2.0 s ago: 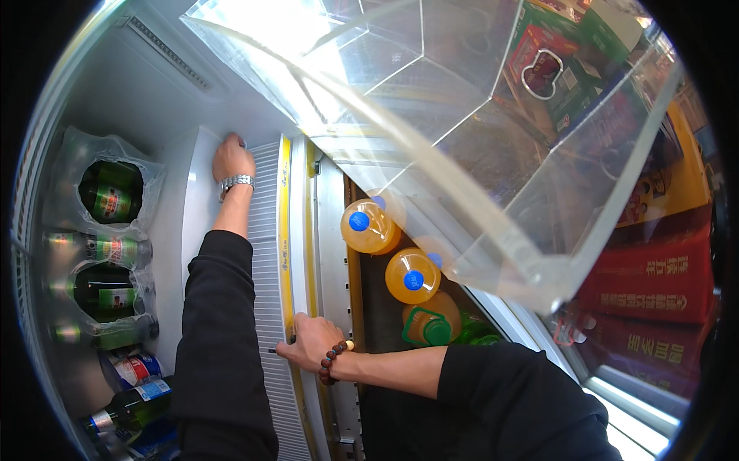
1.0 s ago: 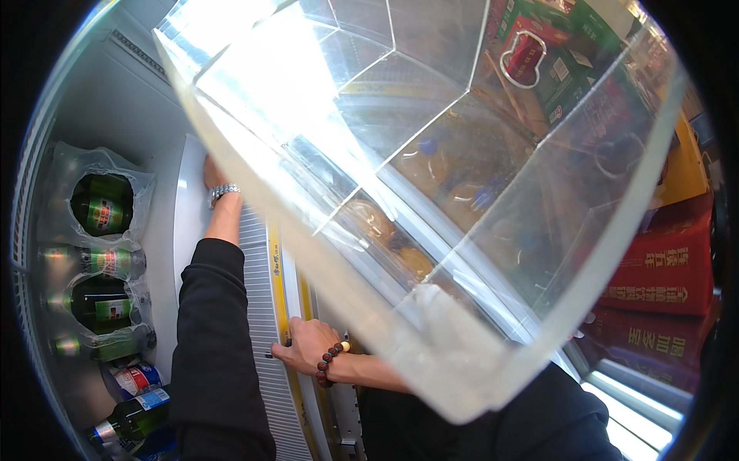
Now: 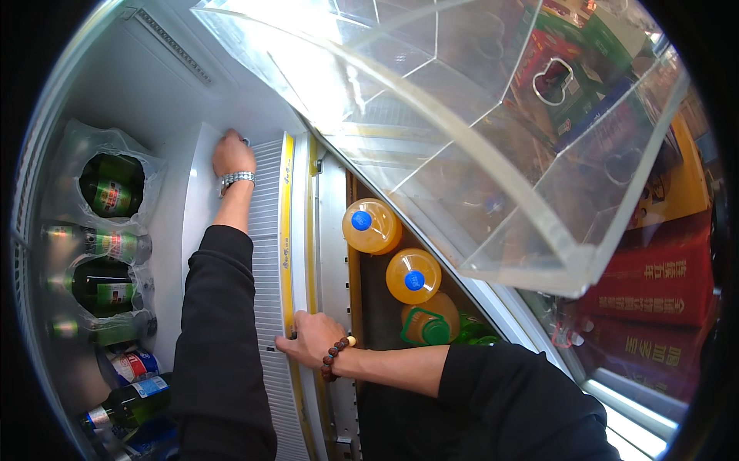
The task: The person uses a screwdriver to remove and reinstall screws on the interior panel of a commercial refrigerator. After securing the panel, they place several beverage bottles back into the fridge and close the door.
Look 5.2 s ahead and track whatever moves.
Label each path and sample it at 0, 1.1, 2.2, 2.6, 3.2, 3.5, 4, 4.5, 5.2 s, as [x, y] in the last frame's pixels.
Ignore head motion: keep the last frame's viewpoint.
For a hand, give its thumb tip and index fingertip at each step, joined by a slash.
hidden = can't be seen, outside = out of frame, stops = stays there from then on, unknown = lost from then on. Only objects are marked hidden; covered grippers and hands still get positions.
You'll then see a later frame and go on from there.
black-handled screwdriver: [293, 335] hidden [249, 173] [246, 180] [242, 190] [240, 194] [245, 182] [244, 179] [247, 176]
left hand: [239, 144]/[238, 139] [219, 147]/[218, 153] [249, 158]/[258, 163] [252, 157]/[255, 163] [243, 155]/[239, 159] [246, 158]/[239, 161] [245, 157]/[243, 157] [244, 158]/[242, 158] [238, 159]/[240, 161]
right hand: [280, 339]/[302, 333] [302, 263]/[306, 269] [245, 171]/[252, 173] [249, 173]/[256, 181] [242, 187]/[251, 198] [238, 192]/[242, 206] [247, 180]/[256, 188] stops

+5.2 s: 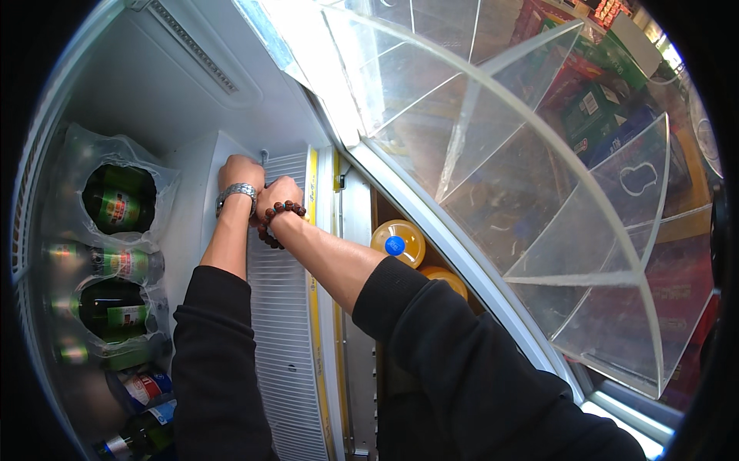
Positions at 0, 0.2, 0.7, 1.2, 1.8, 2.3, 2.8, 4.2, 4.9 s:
black-handled screwdriver: [263, 188] [263, 188] [264, 187] [261, 181] [261, 181] [262, 181] [262, 178] [261, 177] [262, 170]
left hand: [254, 170]/[255, 171] [254, 170]/[256, 171] [254, 169]/[256, 171] [252, 149]/[253, 148] [263, 145]/[268, 154] [260, 148]/[266, 156] [263, 146]/[267, 155] [252, 148]/[249, 147] [226, 187]/[215, 177]
right hand: [262, 191]/[269, 202] [262, 190]/[271, 200] [261, 190]/[271, 201] [259, 187]/[262, 206] [259, 189]/[259, 203] [258, 191]/[260, 204] [258, 190]/[263, 201] [252, 179]/[251, 199] [252, 198]/[255, 205]

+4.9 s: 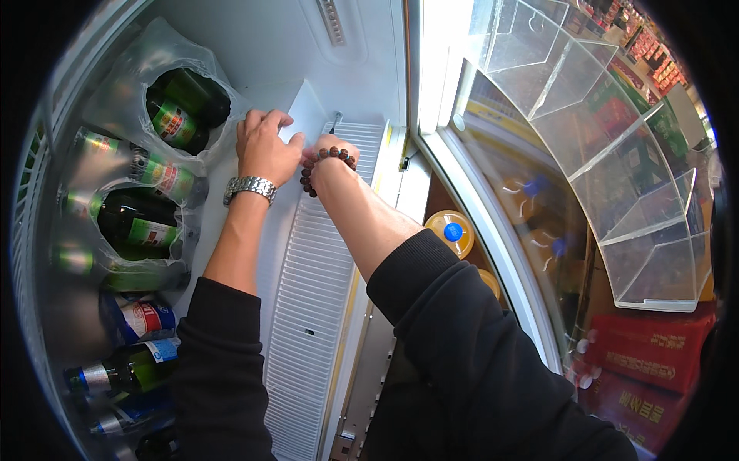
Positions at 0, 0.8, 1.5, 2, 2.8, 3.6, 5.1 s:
black-handled screwdriver: [331, 131] [335, 130] [339, 122] [337, 124] [322, 101] hidden [332, 131]
left hand: [295, 135]/[286, 122] [295, 140]/[290, 126] [296, 139]/[292, 129] [299, 139]/[293, 129] [298, 140]/[293, 130] [322, 104]/[322, 105] [332, 139]/[329, 144]
right hand: [309, 156]/[310, 164] [316, 169]/[325, 169] [321, 160]/[328, 164] [324, 157]/[330, 165] [345, 134]/[334, 135] [387, 151]/[380, 152] [363, 125]/[360, 128]

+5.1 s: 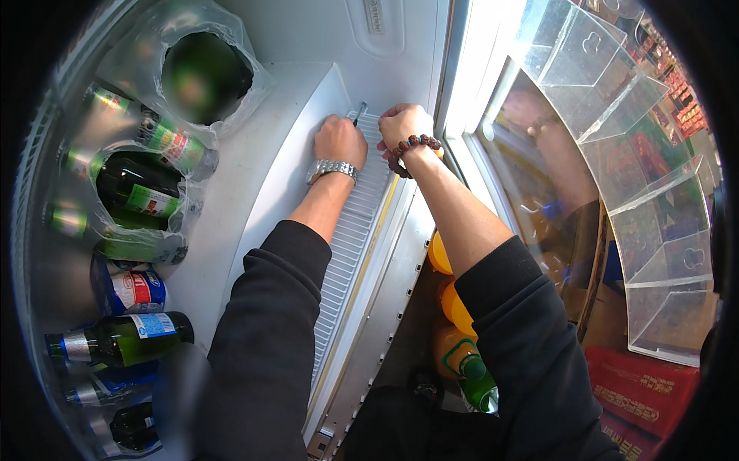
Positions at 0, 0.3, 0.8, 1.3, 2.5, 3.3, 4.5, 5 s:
left hand: [353, 129]/[349, 133] [354, 132]/[349, 131] [361, 134]/[348, 125] [359, 138]/[353, 135] [353, 143]/[349, 142] stops
right hand: [387, 119]/[383, 122] [387, 118]/[381, 121] [362, 117]/[374, 121] [368, 138]/[370, 132] [361, 122]/[367, 129] [359, 130]/[368, 130] [364, 134]/[369, 136] [356, 123]/[366, 131]

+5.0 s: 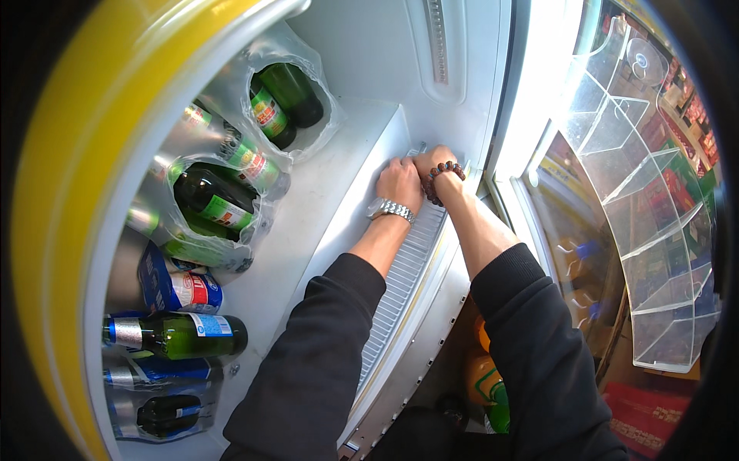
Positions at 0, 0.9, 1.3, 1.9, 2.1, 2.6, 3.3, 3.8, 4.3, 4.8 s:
right hand: [413, 160]/[422, 167] [418, 160]/[426, 163] [422, 173]/[423, 174] [418, 164]/[424, 166] [415, 161]/[424, 167] [417, 167]/[421, 169] [415, 172]/[422, 173] [423, 171]/[424, 172] [418, 167]/[424, 171] [422, 175]/[422, 176]

